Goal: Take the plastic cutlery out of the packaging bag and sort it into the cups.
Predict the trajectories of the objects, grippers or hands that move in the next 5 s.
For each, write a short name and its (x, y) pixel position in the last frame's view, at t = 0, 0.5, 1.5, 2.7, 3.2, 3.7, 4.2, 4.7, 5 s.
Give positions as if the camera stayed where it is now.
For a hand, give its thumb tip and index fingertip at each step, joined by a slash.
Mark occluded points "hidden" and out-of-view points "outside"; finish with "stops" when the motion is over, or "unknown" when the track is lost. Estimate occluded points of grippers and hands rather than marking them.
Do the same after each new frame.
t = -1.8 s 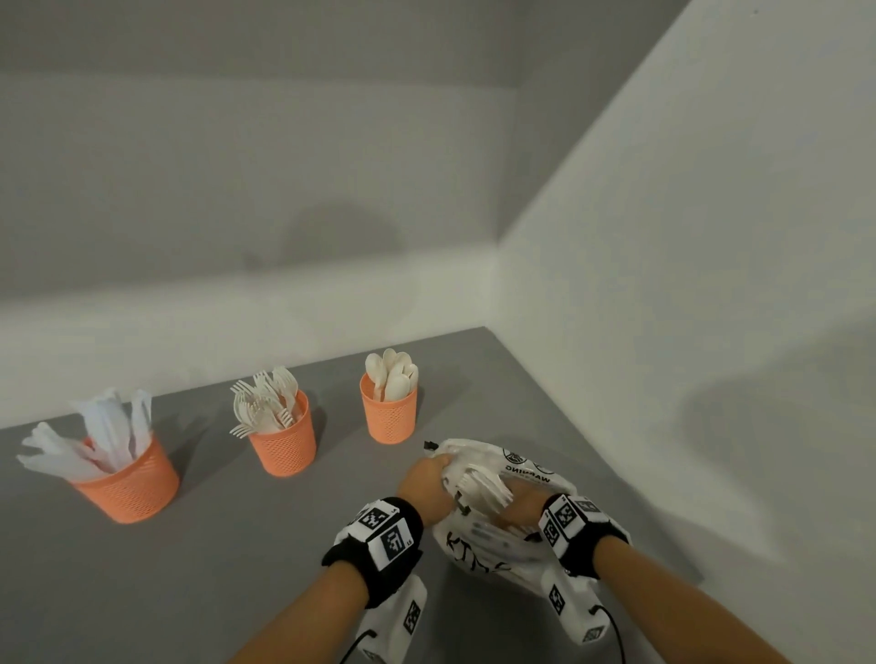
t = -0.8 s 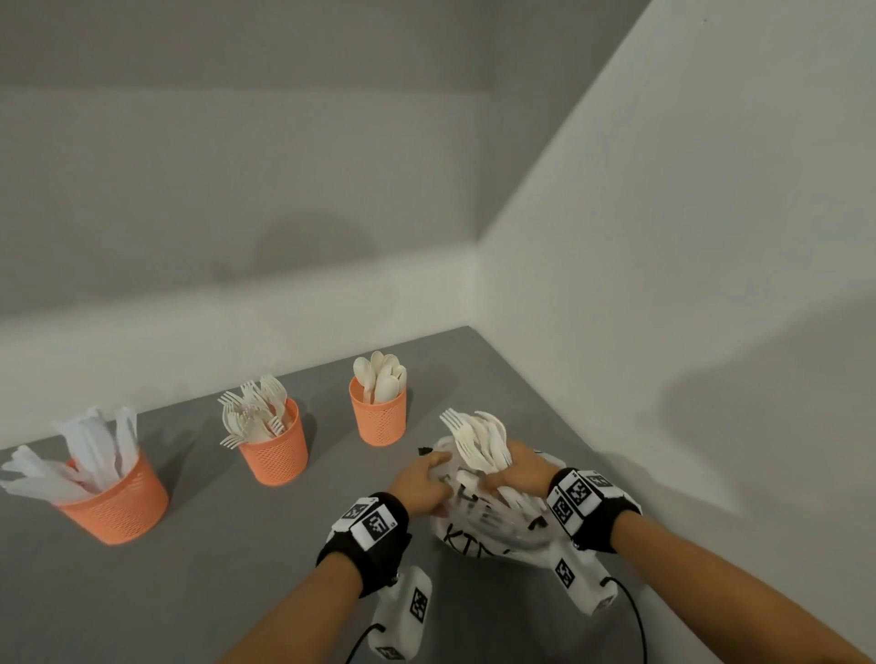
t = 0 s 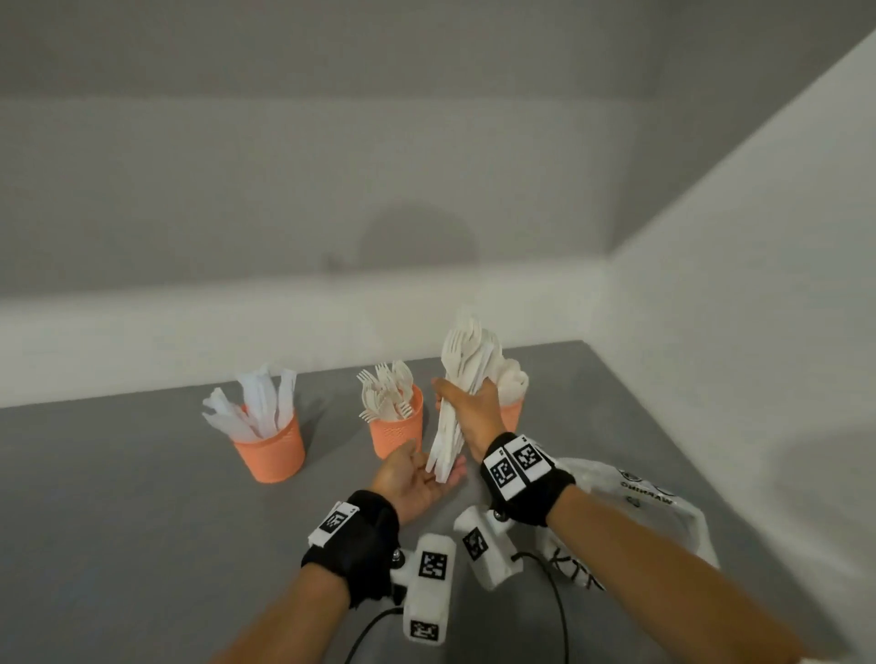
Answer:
bunch of mixed white plastic cutlery: (458, 394) (362, 393) (336, 396) (351, 415) (343, 435) (345, 430) (350, 432) (356, 429) (374, 430)
few white plastic knives: hidden hidden hidden hidden hidden (305, 396) (315, 433) (308, 427) (251, 420)
left hand: (415, 437)/(458, 453) (347, 422)/(378, 425) (318, 423)/(346, 412) (295, 381)/(304, 381) (301, 379)/(308, 384) (319, 389)/(303, 406) (324, 385)/(314, 389) (309, 379)/(315, 399) (209, 360)/(229, 373)
right hand: (435, 385)/(440, 387) (332, 398)/(346, 377) (296, 425)/(310, 407) (326, 423)/(335, 432) (314, 417)/(316, 439) (319, 411)/(319, 431) (317, 414)/(320, 443) (328, 421)/(324, 434) (348, 420)/(353, 432)

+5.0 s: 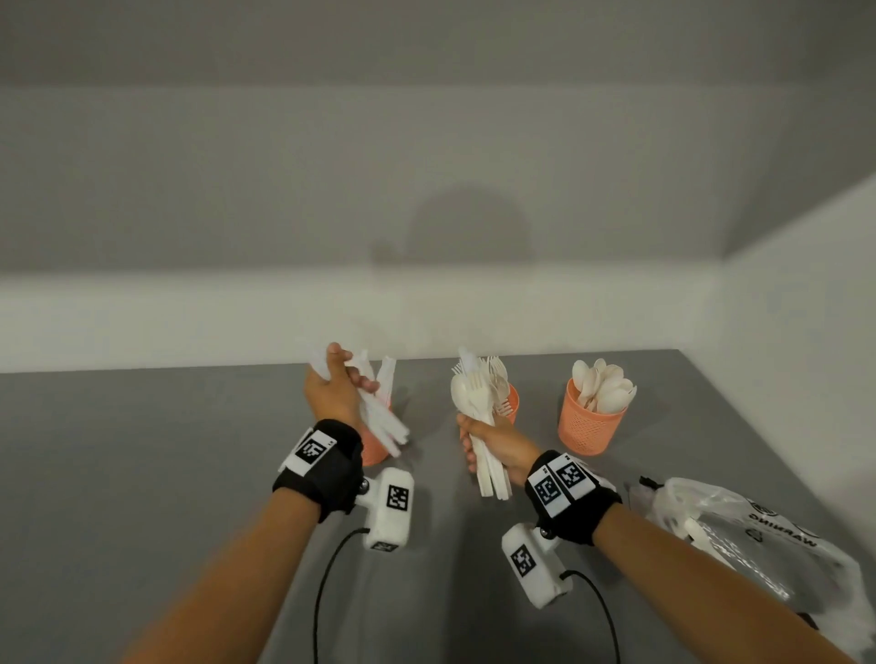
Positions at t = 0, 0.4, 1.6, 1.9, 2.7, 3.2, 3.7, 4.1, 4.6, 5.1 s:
bunch of mixed white plastic cutlery: (480, 427) (479, 413) (473, 424) (489, 439) (487, 418) (483, 407) (482, 406) (492, 407) (499, 390) (520, 413)
few white plastic knives: (367, 405) (323, 315) hidden hidden hidden hidden hidden hidden hidden hidden
white plastic knife: hidden hidden hidden (456, 400) (431, 409) (353, 356) (365, 370) hidden hidden hidden
left hand: (332, 343)/(349, 358) (338, 280)/(340, 311) (447, 354)/(438, 368) (439, 370)/(444, 375) (426, 383)/(428, 386) (363, 351)/(347, 346) (370, 383)/(377, 350) (390, 389)/(370, 388) (475, 373)/(476, 380) (488, 386)/(485, 392)
right hand: (454, 414)/(460, 427) (454, 396)/(455, 410) (445, 410)/(434, 417) (472, 400)/(458, 424) (463, 404)/(455, 403) (459, 384)/(456, 405) (453, 395)/(471, 406) (464, 396)/(472, 418) (483, 396)/(485, 382) (501, 414)/(506, 416)

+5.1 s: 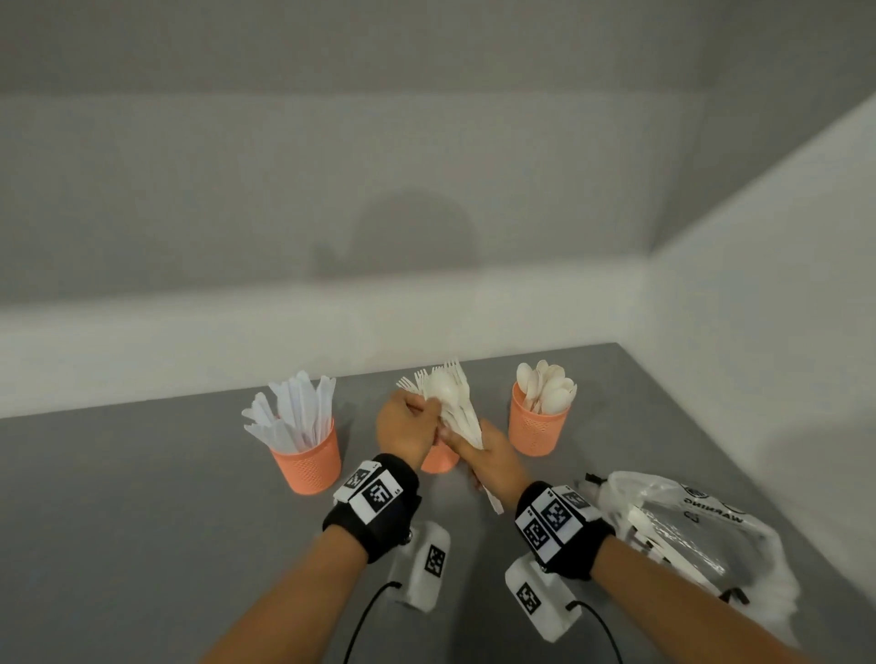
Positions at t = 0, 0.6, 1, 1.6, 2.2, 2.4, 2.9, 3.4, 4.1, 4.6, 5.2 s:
bunch of mixed white plastic cutlery: (463, 424) (474, 412) (480, 425) (476, 435) (474, 434) (469, 437) (474, 439) (460, 442) (468, 419) (460, 432) (513, 397)
few white plastic forks: hidden (398, 402) (434, 372) (435, 439) (422, 435) (423, 438) (416, 440) (401, 444) (398, 450) (437, 453) (414, 434)
left hand: (430, 399)/(426, 407) (394, 367)/(393, 359) (451, 363)/(454, 368) (474, 402)/(475, 410) (448, 385)/(452, 404) (449, 405)/(452, 402) (401, 397)/(410, 405) (419, 391)/(415, 418) (398, 409)/(407, 425) (461, 416)/(457, 429) (402, 401)/(418, 408)
right hand: (444, 427)/(449, 429) (472, 417)/(467, 434) (477, 427)/(469, 431) (463, 451)/(456, 448) (446, 421)/(448, 449) (443, 425)/(453, 456) (450, 429)/(459, 475) (439, 440)/(446, 463) (460, 422)/(455, 407) (462, 438)/(460, 400) (514, 409)/(503, 414)

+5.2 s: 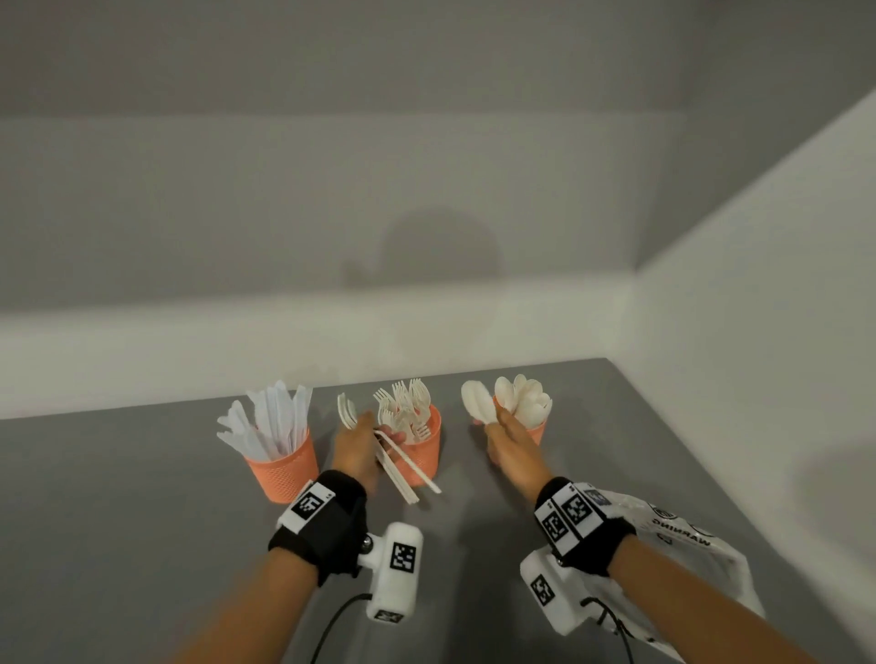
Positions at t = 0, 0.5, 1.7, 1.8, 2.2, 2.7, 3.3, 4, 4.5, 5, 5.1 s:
printed plastic packaging bag: (677, 561) (677, 561) (677, 561) (677, 561) (677, 561) (677, 561) (677, 561) (695, 616) (675, 647) (652, 658) (654, 657)
bunch of mixed white plastic cutlery: (483, 411) (549, 355) (522, 387) (514, 389) hidden hidden hidden hidden hidden hidden hidden
few white plastic forks: (381, 446) (383, 349) (421, 390) (422, 392) hidden hidden hidden hidden hidden hidden hidden
bunch of mixed white plastic cutlery: hidden hidden hidden hidden hidden hidden hidden (626, 587) (573, 589) (586, 595) (583, 594)
left hand: (371, 413)/(385, 420) (377, 299)/(384, 323) (435, 382)/(428, 375) (435, 382)/(432, 362) (457, 400)/(430, 374) (466, 399)/(428, 365) (513, 482)/(527, 468) (591, 585)/(604, 554) (556, 613)/(584, 580) (542, 600)/(553, 558) (541, 595)/(552, 560)
right hand: (483, 423)/(472, 428) (524, 341)/(541, 361) (512, 386)/(522, 357) (510, 382)/(511, 363) (490, 389)/(512, 370) (484, 395)/(510, 357) (617, 503)/(631, 523) (639, 617)/(635, 558) (571, 609)/(569, 564) (579, 632)/(578, 585) (587, 628)/(583, 584)

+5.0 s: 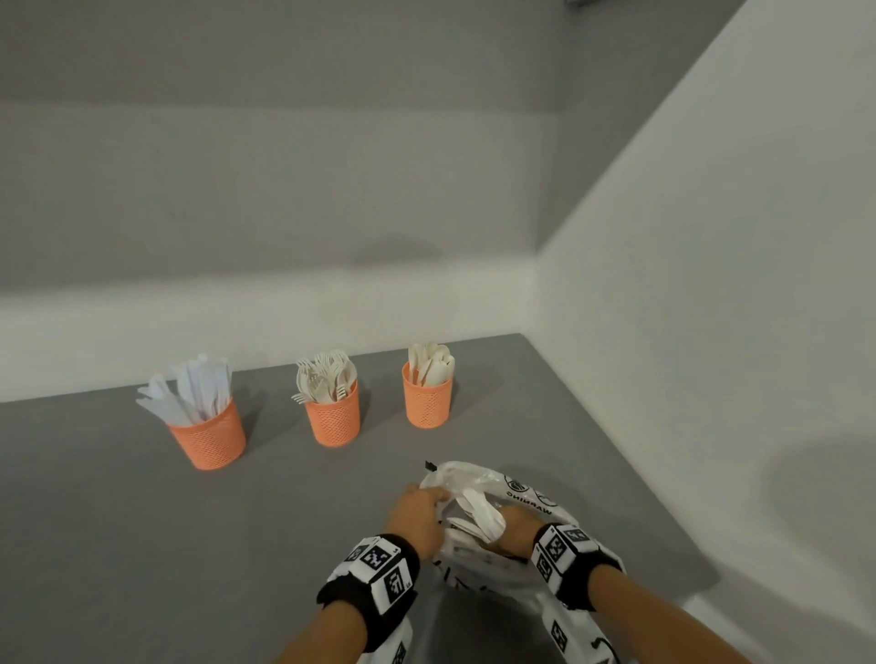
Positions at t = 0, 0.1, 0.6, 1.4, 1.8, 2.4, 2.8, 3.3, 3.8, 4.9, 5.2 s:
printed plastic packaging bag: (500, 534) (501, 532) (500, 529) (481, 515) (494, 515) (526, 462) stops
bunch of mixed white plastic cutlery: (478, 516) (475, 516) (472, 521) (457, 526) (488, 462) (548, 403) (435, 390) (336, 396) (292, 392) (295, 400) (301, 404)
left hand: (434, 518)/(447, 487) (433, 514)/(446, 488) (440, 514)/(446, 488) (423, 508)/(418, 473) (416, 480)/(436, 480) (469, 437)/(483, 435) (383, 436)/(425, 452) (321, 407)/(350, 417) (279, 417)/(307, 425) (277, 382)/(269, 385) (288, 390)/(278, 399)
right hand: (467, 543)/(474, 512) (474, 539)/(478, 510) (490, 533)/(489, 514) (467, 550)/(465, 506) (480, 494)/(478, 460) (527, 390)/(533, 391) (408, 376)/(413, 377) (300, 407)/(315, 383) (262, 394)/(259, 403) (264, 423)/(268, 412) (273, 427)/(273, 423)

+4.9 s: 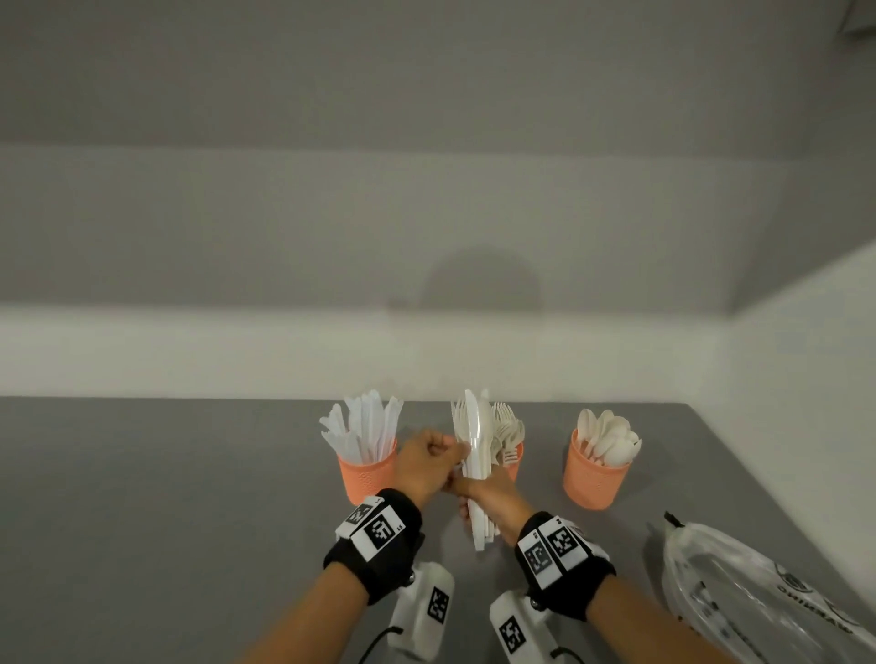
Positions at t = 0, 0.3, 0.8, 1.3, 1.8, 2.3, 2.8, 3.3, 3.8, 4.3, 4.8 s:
bunch of mixed white plastic cutlery: (478, 465) (488, 474) (495, 469) (484, 460) (488, 465) (464, 484) (482, 476) (479, 475) (491, 463) (499, 462) (504, 447)
few white plastic knives: hidden hidden (431, 451) (450, 428) (404, 446) (433, 456) (425, 449) (405, 399) (425, 428) (345, 365) (361, 390)
left hand: (465, 444)/(458, 447) (474, 455)/(469, 466) (425, 429)/(432, 436) (469, 437)/(470, 441) (412, 404)/(416, 422) (480, 446)/(475, 461) (444, 394)/(450, 416) (434, 391)/(431, 409) (443, 400)/(450, 421) (358, 346)/(365, 368) (384, 381)/(377, 392)
right hand: (444, 485)/(450, 474) (454, 492)/(456, 489) (461, 481)/(462, 486) (455, 482)/(459, 469) (449, 469)/(463, 472) (438, 502)/(443, 513) (455, 471)/(452, 468) (455, 473)/(442, 465) (463, 452)/(467, 461) (471, 451)/(482, 464) (477, 439)/(485, 457)

